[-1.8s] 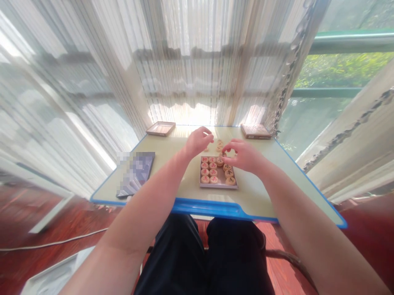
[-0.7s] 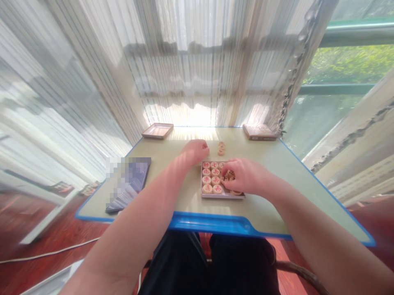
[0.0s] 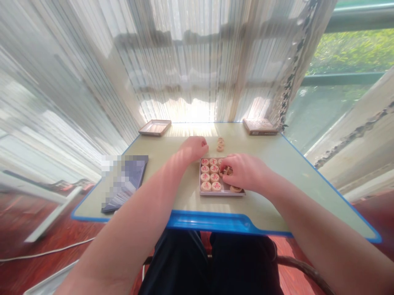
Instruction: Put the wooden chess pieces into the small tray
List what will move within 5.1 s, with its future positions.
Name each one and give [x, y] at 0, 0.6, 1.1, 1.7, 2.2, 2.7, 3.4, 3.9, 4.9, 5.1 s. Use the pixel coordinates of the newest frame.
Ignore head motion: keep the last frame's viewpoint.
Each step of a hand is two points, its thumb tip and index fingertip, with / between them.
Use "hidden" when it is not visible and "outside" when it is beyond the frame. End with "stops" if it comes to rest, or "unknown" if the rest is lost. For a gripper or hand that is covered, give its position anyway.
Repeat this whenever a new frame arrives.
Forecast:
round wooden chess piece: hidden hidden [240, 157] [239, 153] [239, 154] [241, 153] [225, 161] [222, 169] stops
left hand: [206, 147]/[205, 147] [200, 147]/[204, 143] [206, 151]/[207, 147] [209, 150]/[207, 146] [209, 152]/[209, 148] [213, 152]/[209, 149] stops
right hand: [226, 174]/[224, 173] [226, 168]/[224, 167] [244, 154]/[240, 149] [238, 154]/[237, 153] [239, 155]/[238, 153] [241, 156]/[237, 152] [225, 166]/[225, 161] [223, 173]/[222, 168] [222, 171]/[224, 167] [221, 171]/[224, 172]

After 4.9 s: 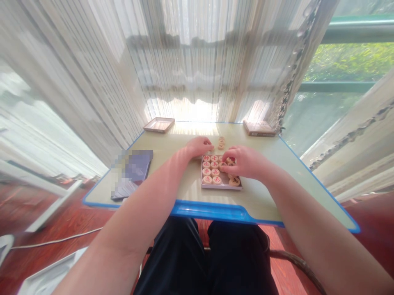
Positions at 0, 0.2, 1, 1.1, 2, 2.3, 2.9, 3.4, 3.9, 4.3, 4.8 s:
round wooden chess piece: [211, 148] [212, 148] [212, 148] [212, 148] [227, 140] [229, 139] [223, 172] stops
left hand: [214, 148]/[211, 147] [215, 148]/[212, 147] [215, 149]/[212, 147] [215, 149]/[212, 146] [227, 140]/[226, 136] [228, 138]/[228, 137] [210, 145]/[207, 143] [216, 148]/[212, 150] [216, 150]/[213, 152] stops
right hand: [222, 167]/[224, 164] [222, 166]/[225, 168] [222, 167]/[228, 174] [222, 166]/[225, 172] [228, 146]/[228, 137] [229, 144]/[228, 138] [224, 176]/[223, 170] [224, 179]/[224, 177] stops

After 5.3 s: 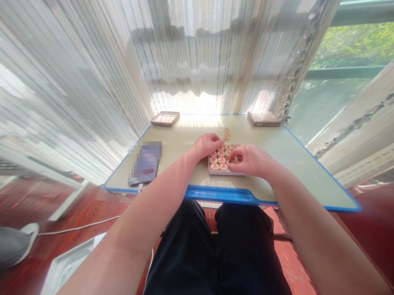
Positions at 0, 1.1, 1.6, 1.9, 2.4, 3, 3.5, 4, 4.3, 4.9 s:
round wooden chess piece: [227, 137] [227, 137] [238, 140] [237, 138] [238, 139] [232, 159] [230, 161] stops
left hand: [224, 141]/[219, 144] [214, 128]/[217, 133] [212, 127]/[216, 135] [211, 126]/[215, 136] [212, 127]/[214, 138] [214, 128]/[216, 140] [214, 129]/[216, 141] [215, 129]/[216, 141] [216, 130]/[216, 142] [213, 126]/[216, 141]
right hand: [232, 165]/[231, 163] [232, 136]/[228, 135] [237, 141]/[238, 141] [237, 140]/[235, 141] [238, 140]/[235, 140] [233, 159]/[230, 153] [231, 162]/[229, 161] stops

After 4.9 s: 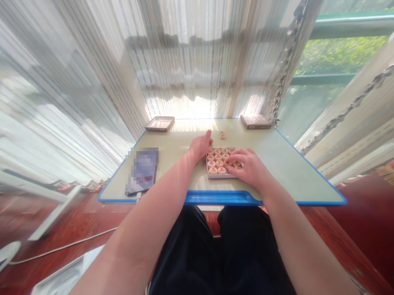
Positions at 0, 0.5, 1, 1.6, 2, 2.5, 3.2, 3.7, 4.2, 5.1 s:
round wooden chess piece: [222, 137] [222, 137] [223, 137] [234, 141] [230, 161] [229, 169] stops
right hand: [228, 165]/[226, 162] [231, 162]/[228, 159] [229, 136]/[224, 135] [233, 140]/[232, 140] [231, 165]/[227, 158] [230, 172]/[227, 166] [232, 172]/[229, 169] [234, 171]/[230, 168] [241, 163]/[238, 158] [234, 142]/[233, 137]

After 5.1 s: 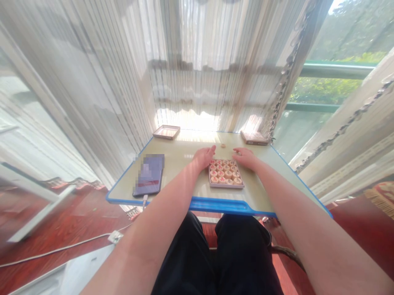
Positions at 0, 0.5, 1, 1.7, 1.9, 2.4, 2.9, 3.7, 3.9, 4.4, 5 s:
round wooden chess piece: [223, 146] [225, 147] [227, 147] [218, 147] [217, 147] [225, 140] [234, 176] [230, 180] stops
left hand: [215, 146]/[215, 156] [214, 145]/[213, 155] [215, 146]/[213, 155] [217, 145]/[216, 149] [217, 145]/[216, 150] [213, 144]/[214, 148] [218, 152]/[217, 146] [216, 155]/[213, 149] [215, 155]/[213, 148] [212, 156]/[214, 151] [209, 155]/[215, 156]
right hand: [233, 154]/[233, 150] [226, 148]/[225, 146] [226, 150]/[226, 145] [216, 149]/[217, 146] [217, 150]/[217, 146] [225, 143]/[227, 141] [230, 179]/[232, 174] [229, 182]/[232, 178] [231, 182]/[231, 180] [234, 178]/[231, 174] [231, 179]/[230, 178]

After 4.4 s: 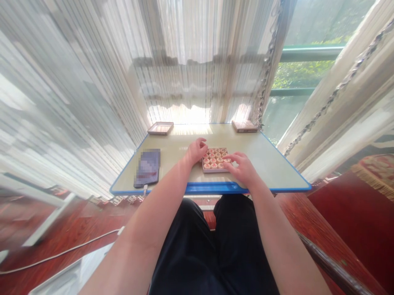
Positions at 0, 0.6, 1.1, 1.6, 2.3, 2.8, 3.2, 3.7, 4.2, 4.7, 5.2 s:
left hand: [205, 147]/[207, 141] [202, 146]/[208, 146] [202, 148]/[207, 146] [202, 151]/[203, 151] [204, 154]/[207, 154] [206, 154]/[206, 151] [205, 153]/[206, 149] [198, 148]/[201, 149] [200, 147]/[202, 149] [181, 139]/[186, 136] [132, 124]/[141, 128]
right hand: [225, 163]/[222, 160] [223, 165]/[222, 164] [232, 158]/[229, 154] [232, 159]/[230, 155] [232, 159]/[229, 156] [232, 159]/[229, 157] [234, 159]/[229, 157] [234, 158]/[229, 156] [232, 159]/[228, 158] [214, 141]/[209, 139] [172, 126]/[173, 122]

